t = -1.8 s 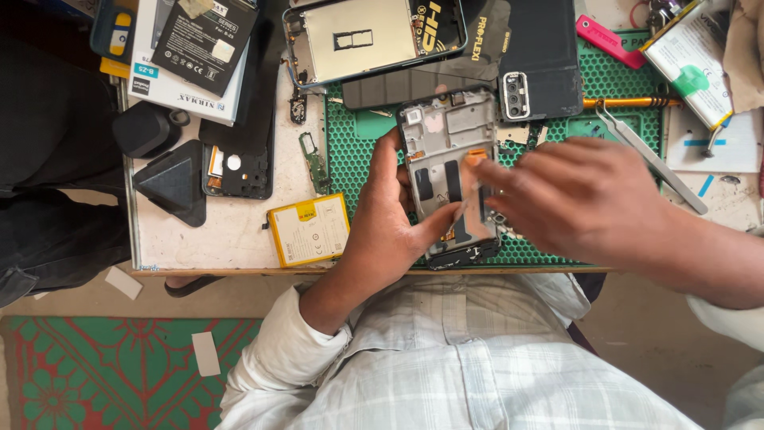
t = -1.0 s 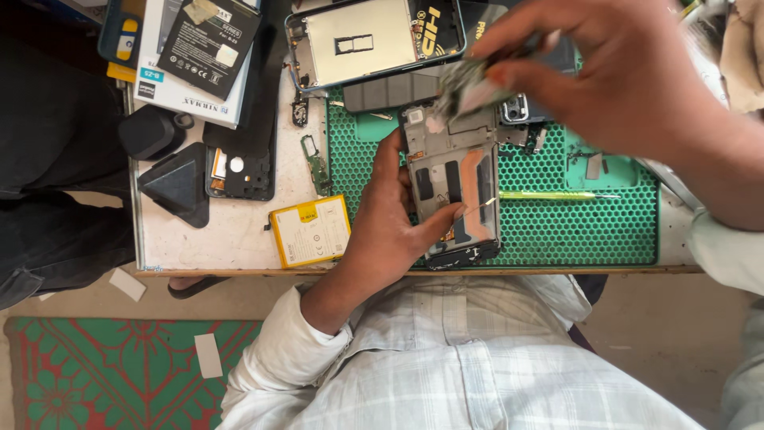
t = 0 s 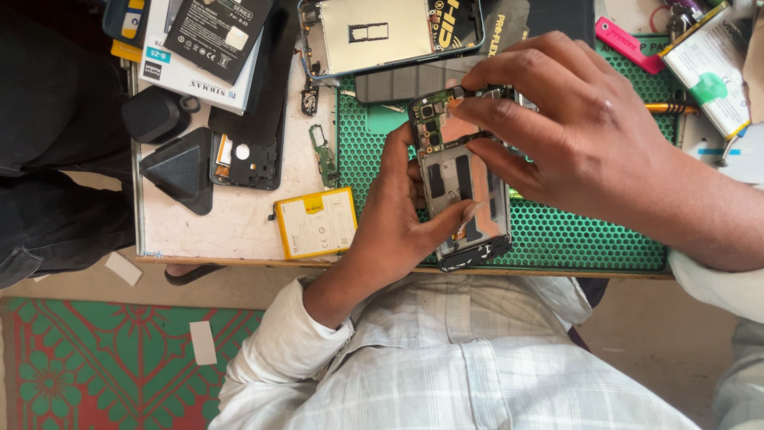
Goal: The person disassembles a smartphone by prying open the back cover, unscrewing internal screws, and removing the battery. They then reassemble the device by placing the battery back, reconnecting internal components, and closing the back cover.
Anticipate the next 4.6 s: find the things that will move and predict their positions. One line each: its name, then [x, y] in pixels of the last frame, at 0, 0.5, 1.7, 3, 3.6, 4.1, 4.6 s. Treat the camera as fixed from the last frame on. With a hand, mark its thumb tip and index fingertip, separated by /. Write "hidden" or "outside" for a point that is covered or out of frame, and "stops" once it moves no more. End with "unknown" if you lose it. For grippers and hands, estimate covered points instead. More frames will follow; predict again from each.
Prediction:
open smartphone chassis with orange flex cables: [461, 183] [461, 186] [449, 190] [449, 193] [448, 196] [455, 189] [463, 182]
green phone motherboard with copper shield: [451, 121] [451, 126] [447, 135] [448, 138] [446, 142] [453, 137] [466, 133]
left hand: [470, 206]/[430, 121] [464, 197]/[437, 128] [459, 177]/[431, 141] [404, 153]/[428, 139] [398, 155]/[422, 141] [410, 147]/[426, 143] [419, 143]/[432, 139]
right hand: [476, 144]/[459, 106] [478, 149]/[457, 116] [488, 147]/[486, 97] [482, 130]/[483, 101] [493, 123]/[478, 102] [502, 114]/[498, 88] [498, 123]/[485, 99]

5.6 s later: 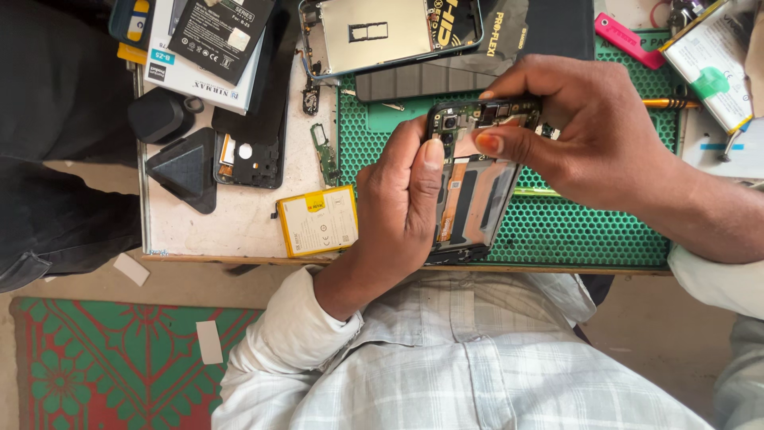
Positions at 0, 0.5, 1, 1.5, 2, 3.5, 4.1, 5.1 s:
open smartphone chassis with orange flex cables: [474, 179] [477, 179] [469, 182] [469, 187] [472, 191] [475, 194] [475, 194] [478, 204]
green phone motherboard with copper shield: [480, 129] [479, 125] [474, 128] [450, 115] [452, 120] [453, 122] [453, 122] [460, 133]
left hand: [434, 142]/[445, 126] [423, 158]/[444, 116] [455, 145]/[442, 135] [432, 131]/[417, 143] [436, 129]/[442, 109] [435, 132]/[447, 112] [433, 135]/[444, 108] [440, 144]/[448, 130]
right hand: [484, 141]/[487, 111] [486, 133]/[481, 92] [481, 143]/[475, 103] [503, 149]/[478, 154] [477, 163]/[455, 140] [478, 167]/[458, 153] [475, 164]/[452, 152] [480, 179]/[467, 165]

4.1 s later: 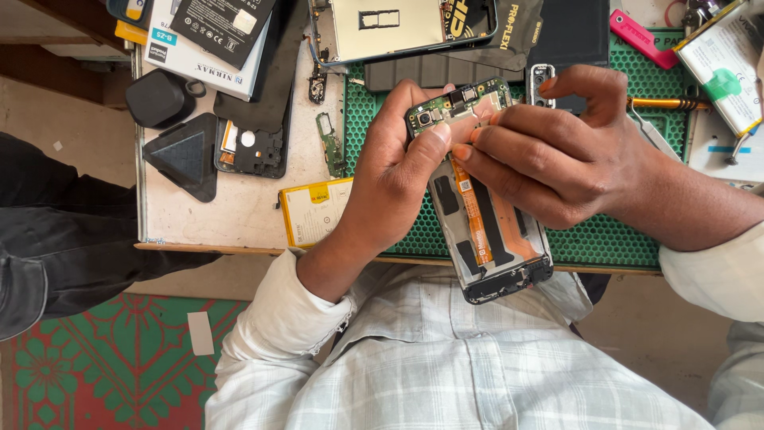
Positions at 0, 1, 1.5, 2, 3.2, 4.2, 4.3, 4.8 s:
open smartphone chassis with orange flex cables: [480, 191] [483, 201] [485, 201] [485, 212] [459, 207] [454, 221] [452, 227] [496, 139]
green phone motherboard with copper shield: [461, 117] [467, 128] [466, 124] [465, 126] [459, 131] [462, 144] [463, 149] [512, 55]
left hand: [440, 129]/[451, 103] [446, 139]/[455, 125] [447, 133]/[448, 126] [439, 133]/[442, 122] [457, 136]/[459, 92] [476, 164]/[468, 100] [477, 167]/[472, 103] [462, 189]/[467, 118]
right hand: [480, 160]/[458, 147] [485, 176]/[473, 161] [507, 155]/[514, 146] [503, 162]/[505, 144] [497, 148]/[488, 143] [503, 173]/[489, 169] [511, 174]/[492, 173] [539, 102]/[549, 79]

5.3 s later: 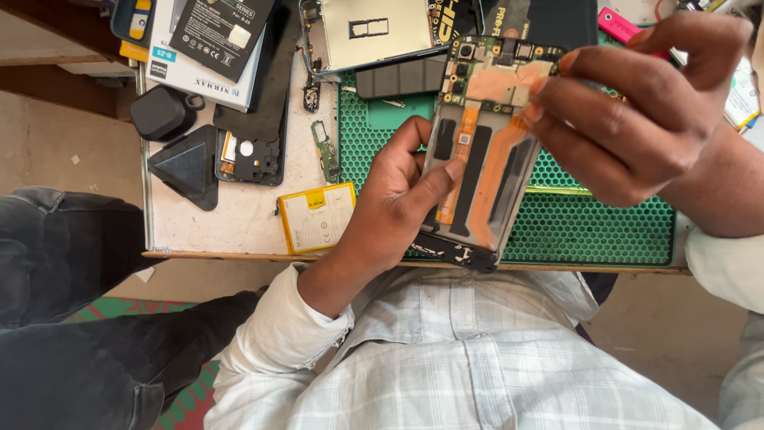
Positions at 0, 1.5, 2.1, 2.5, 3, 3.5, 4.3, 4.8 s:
open smartphone chassis with orange flex cables: [485, 153] [486, 175] [485, 173] [485, 169] [471, 166] stops
green phone motherboard with copper shield: [501, 76] [490, 117] [492, 120] [490, 119] [472, 112] stops
left hand: [458, 165]/[453, 153] [474, 161]/[465, 141] [447, 138]/[452, 142] [443, 138]/[448, 132] [433, 137]/[440, 116] [432, 137]/[438, 118] [436, 131]/[443, 110] [436, 126]/[445, 105]
right hand: [531, 129]/[536, 104] [519, 122]/[506, 107] [522, 125]/[507, 106] [533, 120]/[505, 91] [504, 144]/[514, 57] [513, 140]/[521, 70] [510, 135]/[528, 62] [521, 133]/[527, 77]

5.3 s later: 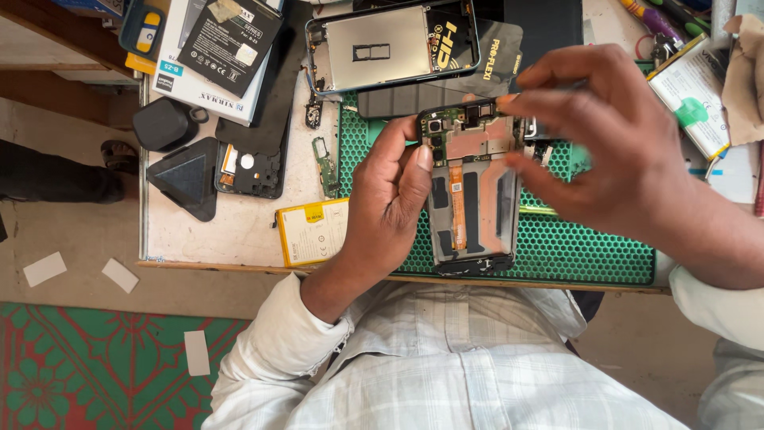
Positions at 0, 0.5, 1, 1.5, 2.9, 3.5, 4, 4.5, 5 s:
open smartphone chassis with orange flex cables: [469, 188] [478, 186] [478, 185] [483, 189] [543, 239] [515, 197] [480, 143] [436, 175] [433, 177]
green phone motherboard with copper shield: [469, 134] [481, 142] [482, 140] [484, 142] hidden [456, 154] [446, 89] [399, 126] [393, 133]
beige cloth: [745, 84] [745, 84] [745, 84] [745, 84] [745, 84] [745, 84] [745, 84] [745, 84] outside
left hand: [431, 149]/[442, 130] [441, 161]/[443, 137] [438, 156]/[441, 131] [447, 163]/[449, 132] [496, 243]/[494, 212] [478, 222]/[473, 200] [453, 172]/[385, 83] [413, 187]/[357, 111] [412, 195]/[353, 123]
right hand: [510, 154]/[515, 98] [532, 138]/[523, 126] [528, 135]/[519, 124] [517, 143]/[522, 127] [488, 164]/[454, 154] [514, 178]/[478, 126] [499, 138]/[494, 71] [564, 111]/[578, 70] [668, 133]/[733, 66]

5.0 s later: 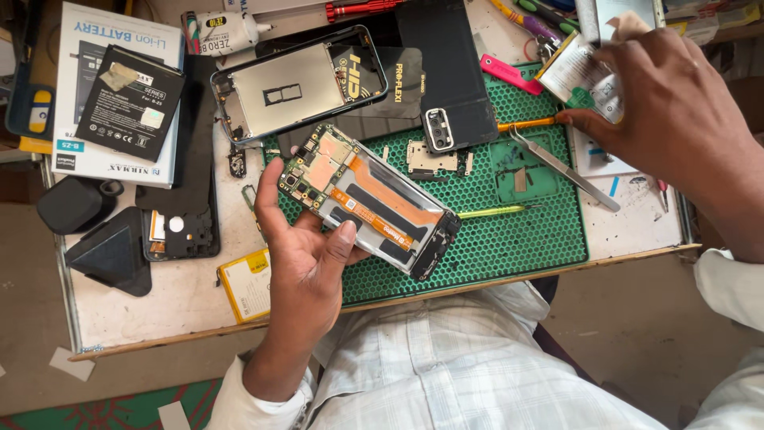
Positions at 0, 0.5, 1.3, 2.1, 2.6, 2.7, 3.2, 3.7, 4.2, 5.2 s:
open smartphone chassis with orange flex cables: [368, 201] [364, 189] [366, 175] [386, 184] [377, 180] [378, 184] [382, 187] [378, 187] [378, 183] [362, 179]
green phone motherboard with copper shield: [319, 166] [309, 158] [308, 151] [332, 158] [324, 158] [326, 160] [323, 161] [321, 161] [321, 160] [310, 161]
white phone battery with green pull tab: [583, 81] [586, 82] [569, 94] [484, 86] [484, 86] [484, 86] [484, 86] [493, 79] [519, 62] [372, 189]
beige cloth: [635, 33] hidden hidden [589, 80] stops
left hand: [349, 223]/[279, 163] [346, 214]/[268, 160] [356, 207]/[269, 158] [376, 217]/[289, 164] [375, 220]/[288, 169] [373, 220]/[288, 167] [366, 216]/[283, 165] [365, 214]/[284, 165] [366, 215]/[282, 168] [356, 215]/[267, 171]
right hand: [571, 120]/[607, 55] [576, 120]/[618, 37] [543, 133]/[546, 66] [443, 183]/[436, 136] [431, 167]/[448, 167] [434, 165]/[447, 159] [465, 121]/[477, 92] [502, 113]/[508, 52] [526, 103]/[520, 73] [399, 227]/[389, 157]

